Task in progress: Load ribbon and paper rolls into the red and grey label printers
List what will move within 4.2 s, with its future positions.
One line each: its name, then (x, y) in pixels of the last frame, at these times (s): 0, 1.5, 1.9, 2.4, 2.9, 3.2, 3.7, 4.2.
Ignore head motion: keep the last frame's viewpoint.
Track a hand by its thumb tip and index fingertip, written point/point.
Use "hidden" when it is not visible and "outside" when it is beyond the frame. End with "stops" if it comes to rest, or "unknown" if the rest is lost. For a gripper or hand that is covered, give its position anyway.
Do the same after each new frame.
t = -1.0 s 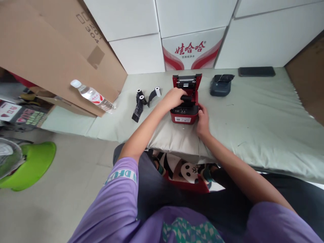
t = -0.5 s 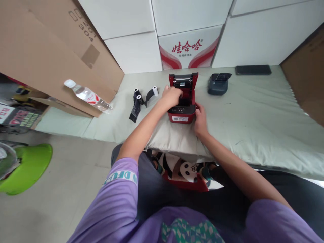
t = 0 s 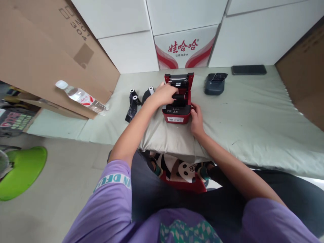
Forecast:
black ribbon roll: (178, 98) (177, 99) (177, 102) (177, 102) (178, 105) hidden hidden hidden
left hand: (172, 99)/(176, 98) (175, 101)/(178, 98) (173, 102)/(175, 103) (181, 96)/(177, 103) (171, 106)/(174, 107) (171, 108)/(174, 109) (170, 109)/(173, 98) (169, 109)/(172, 96)
right hand: (191, 109)/(189, 103) (191, 109)/(188, 103) (191, 109)/(188, 103) (191, 107)/(190, 102) (194, 84)/(189, 80) (194, 89)/(189, 91) (186, 97)/(187, 85) (186, 100)/(187, 85)

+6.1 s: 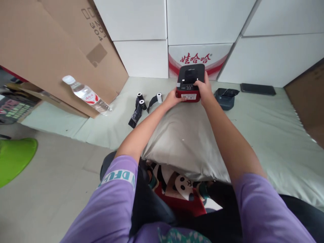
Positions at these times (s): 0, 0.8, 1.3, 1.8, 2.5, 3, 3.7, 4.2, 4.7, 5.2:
small grey label printer: (225, 99) (223, 96) (190, 116) (183, 123) (184, 124) (184, 126) (184, 125) stops
black ribbon roll: hidden hidden hidden hidden hidden hidden (184, 114) (193, 112) (113, 96) (121, 104)
left hand: (187, 99)/(184, 90) (181, 126)/(182, 113) (176, 122)/(177, 120) (172, 120)/(176, 119) (173, 119)/(175, 118) (171, 119)/(176, 118) (170, 119)/(180, 114) (174, 115)/(178, 111) (124, 96)/(123, 98) (127, 104)/(121, 100)
right hand: (193, 82)/(193, 71) (213, 99)/(237, 95) (183, 123)/(209, 109) (174, 130)/(197, 120) (173, 133)/(198, 123) (190, 132)/(193, 124) (187, 122)/(187, 118) (187, 117)/(188, 112) (147, 134)/(145, 126) (145, 134)/(144, 128)

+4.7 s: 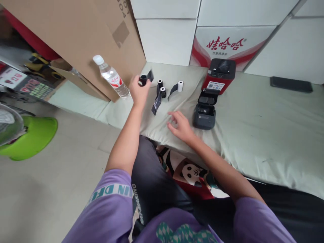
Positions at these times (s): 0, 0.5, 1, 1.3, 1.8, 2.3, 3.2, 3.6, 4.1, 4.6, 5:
black ribbon roll: (144, 80) (145, 90) (146, 91) stops
black ribbon roll: (160, 85) (160, 85) (160, 81) (179, 48) (216, 96) (207, 108) (206, 111) (208, 110) hidden hidden hidden
left hand: (148, 82)/(146, 83) (147, 91)/(141, 86) (167, 84)/(162, 80) (175, 44)/(171, 42) (214, 96)/(209, 93) (202, 110)/(207, 105) (204, 110)/(203, 110) (211, 99)/(212, 92) (200, 111)/(206, 114) (195, 113)/(204, 114) (188, 112)/(189, 112)
right hand: (170, 122)/(168, 114) (166, 122)/(165, 116) (165, 122)/(165, 116) (165, 121)/(164, 117) (163, 122)/(161, 119) (164, 124)/(161, 121) (163, 123)/(161, 118) (165, 122)/(163, 120) (165, 123)/(162, 118) (165, 123)/(161, 119) (165, 123)/(165, 123)

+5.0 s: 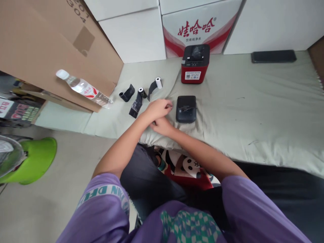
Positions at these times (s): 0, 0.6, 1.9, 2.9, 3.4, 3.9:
red label printer: (195, 64) (195, 64) (195, 64) (194, 77) (191, 99) hidden
small grey label printer: (186, 109) (186, 109) (229, 69) (229, 72) stops
left hand: (169, 108)/(172, 108) (166, 105)/(166, 108) (168, 104)/(167, 104) (185, 80)/(189, 73) (181, 103)/(183, 94) unknown
right hand: (149, 124)/(149, 124) (154, 118)/(156, 122) (216, 79)/(240, 67) (201, 77)/(201, 67) (202, 105)/(201, 93) (226, 80)/(214, 85)

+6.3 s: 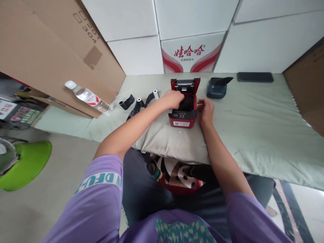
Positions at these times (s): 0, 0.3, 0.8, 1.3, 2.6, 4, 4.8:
black ribbon roll: (186, 103) (169, 90) (137, 84) hidden (142, 92) stops
black ribbon roll: (126, 104) (126, 104) (126, 104) (126, 104) (126, 82) (185, 109) (183, 111)
left hand: (180, 107)/(182, 104) (163, 95)/(165, 91) (139, 85)/(139, 80) unknown
right hand: (206, 97)/(200, 102) (205, 97)/(199, 102) (205, 97)/(199, 102) (204, 98)/(198, 102) (204, 97)/(199, 102) (199, 97)/(197, 88) (204, 94)/(197, 86)

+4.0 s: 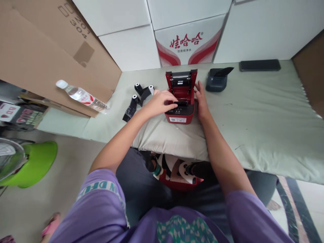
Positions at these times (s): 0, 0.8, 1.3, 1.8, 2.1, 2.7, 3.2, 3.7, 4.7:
red label printer: (181, 105) (180, 107) (180, 106) (179, 106) (179, 106) (176, 103) (179, 70) (180, 74) (180, 74)
small grey label printer: (217, 80) (217, 80) (217, 80) (217, 80) (217, 80) (217, 80) (217, 80) (211, 79) (183, 106)
left hand: (176, 105)/(177, 106) (171, 105)/(173, 106) (173, 109)/(177, 107) (171, 110)/(174, 97) (173, 115)/(173, 96) (174, 123)/(168, 94) (179, 84)/(177, 64) (174, 92)/(169, 81) (170, 111)/(173, 106)
right hand: (196, 90)/(195, 81) (201, 87)/(194, 78) (191, 95)/(190, 91) (189, 100)/(188, 86) (189, 100)/(188, 87) (175, 122)/(181, 91) (177, 80)/(185, 58) (219, 59)/(225, 58) (172, 116)/(188, 98)

